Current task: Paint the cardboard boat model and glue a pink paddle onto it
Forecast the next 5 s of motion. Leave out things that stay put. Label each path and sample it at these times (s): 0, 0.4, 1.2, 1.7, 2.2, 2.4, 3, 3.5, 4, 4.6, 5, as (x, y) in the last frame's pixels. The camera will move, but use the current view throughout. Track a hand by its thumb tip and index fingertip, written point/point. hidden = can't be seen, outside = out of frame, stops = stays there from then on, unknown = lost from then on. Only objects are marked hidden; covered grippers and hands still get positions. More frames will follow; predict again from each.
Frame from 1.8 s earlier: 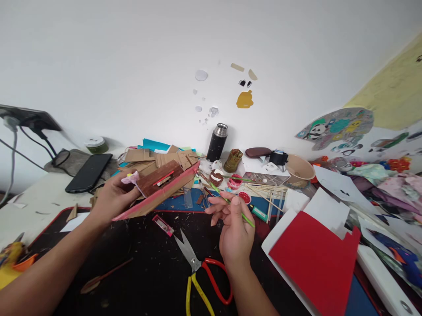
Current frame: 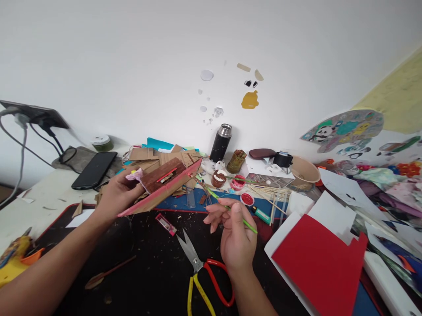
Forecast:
green paintbrush: (226, 205) (225, 205) (217, 206) (226, 203) (217, 207) (214, 207) (213, 209) (223, 205) (225, 203) (209, 212) (198, 218)
right hand: (236, 202)/(220, 203) (234, 201)/(217, 202) (229, 204)/(212, 207) (236, 199)/(220, 201) (229, 204)/(212, 208) (226, 205)/(210, 209) (224, 206)/(208, 210) (234, 200)/(218, 203) (235, 200)/(220, 201) (219, 210)/(202, 214) (209, 216)/(191, 223)

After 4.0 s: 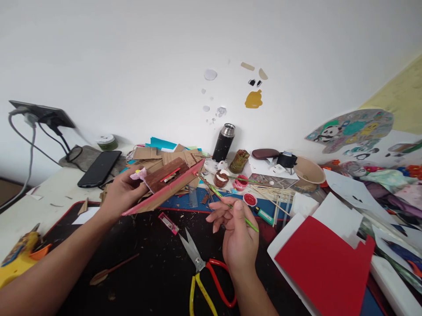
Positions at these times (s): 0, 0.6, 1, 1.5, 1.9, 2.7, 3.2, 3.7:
green paintbrush: (228, 203) (212, 212) (201, 218) (196, 223) (187, 231) (176, 240) (170, 244) (179, 236)
right hand: (238, 200)/(222, 201) (222, 210)/(205, 214) (211, 216)/(194, 222) (204, 223)/(185, 227) (192, 232)/(172, 239) (181, 244)/(159, 251) (173, 250)/(149, 255) (184, 241)/(161, 246)

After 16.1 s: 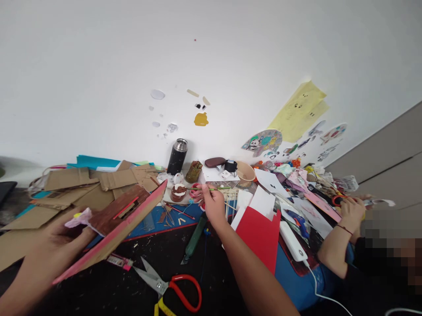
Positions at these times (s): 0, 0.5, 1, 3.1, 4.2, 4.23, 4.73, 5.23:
green paintbrush: (210, 189) (213, 189) (210, 191) (173, 214) (178, 212) (178, 212) (190, 204) (185, 206)
right hand: (203, 182)/(195, 188) (207, 182)/(199, 187) (203, 184)/(196, 189) (192, 204)/(180, 213) (195, 203)/(182, 212) (195, 203)/(182, 212) (205, 197)/(194, 203) (200, 198)/(189, 205)

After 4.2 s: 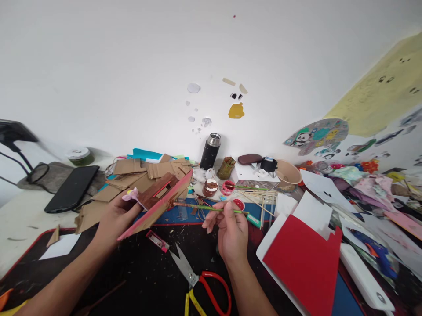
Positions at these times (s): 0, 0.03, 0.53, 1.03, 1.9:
green paintbrush: (210, 208) (210, 208) (222, 201) (218, 202) (223, 200)
right hand: (229, 201)/(214, 209) (228, 201)/(213, 209) (240, 196)/(226, 201) (234, 197)/(221, 202) (240, 194)/(228, 198)

